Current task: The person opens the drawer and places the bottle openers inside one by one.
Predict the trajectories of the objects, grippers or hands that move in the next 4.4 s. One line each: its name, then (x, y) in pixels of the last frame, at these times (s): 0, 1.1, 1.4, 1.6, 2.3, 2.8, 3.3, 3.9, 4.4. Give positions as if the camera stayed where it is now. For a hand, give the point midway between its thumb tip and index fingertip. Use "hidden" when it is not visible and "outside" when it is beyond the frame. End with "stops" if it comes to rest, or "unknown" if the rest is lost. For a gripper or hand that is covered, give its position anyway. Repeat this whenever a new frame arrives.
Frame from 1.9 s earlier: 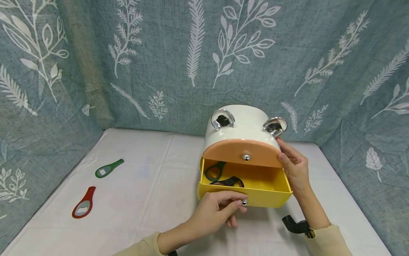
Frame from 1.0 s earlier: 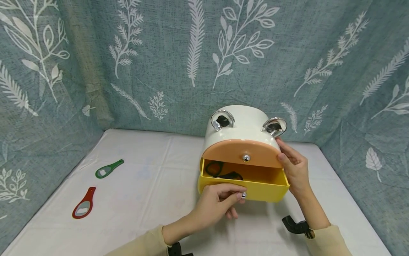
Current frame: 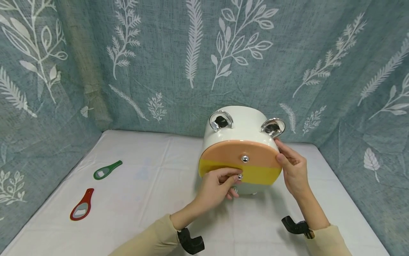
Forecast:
pale green drawer: (242, 189) (239, 189) (240, 189) (239, 189) (239, 189) (238, 197) (239, 201) stops
left hand: (231, 172) (227, 188) (227, 189) (227, 189) (228, 190) (230, 206) (227, 220) (142, 178) (99, 161)

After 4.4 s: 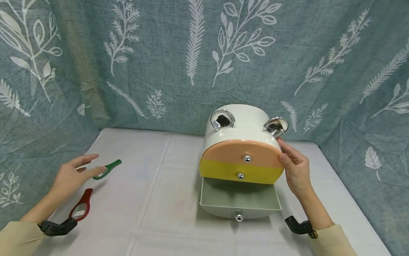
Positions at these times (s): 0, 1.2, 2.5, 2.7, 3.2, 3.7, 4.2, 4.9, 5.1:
green bottle opener: (107, 169) (120, 170) (131, 173) (141, 174) (172, 187) (206, 181) (219, 184) (241, 195) (241, 195)
left hand: (98, 161) (113, 170) (125, 170) (134, 172) (162, 185) (195, 181) (208, 183) (200, 186) (187, 185)

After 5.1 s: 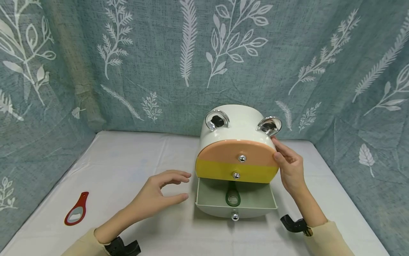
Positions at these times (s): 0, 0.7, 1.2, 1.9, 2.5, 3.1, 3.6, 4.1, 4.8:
red bottle opener: (77, 210) (77, 210) (77, 210) (92, 209) (114, 213) (127, 208) (130, 206) (128, 208) (156, 189)
left hand: (181, 187) (112, 188) (91, 189) (101, 196) (123, 201) (134, 202) (135, 205) (137, 194) (148, 173)

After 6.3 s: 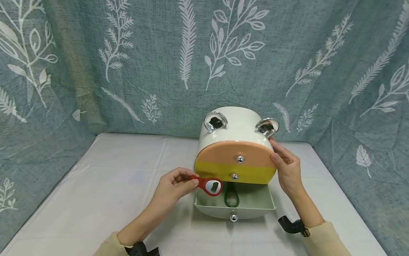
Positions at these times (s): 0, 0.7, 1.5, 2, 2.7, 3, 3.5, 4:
red bottle opener: (208, 185) (240, 194) stops
left hand: (190, 177) (200, 183) (223, 215) (226, 216) (227, 217) (227, 216) (227, 214) (226, 207)

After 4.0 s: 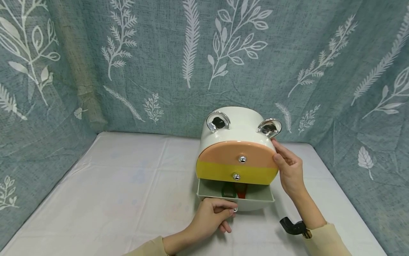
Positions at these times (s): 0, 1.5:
left hand: (227, 207) (226, 191)

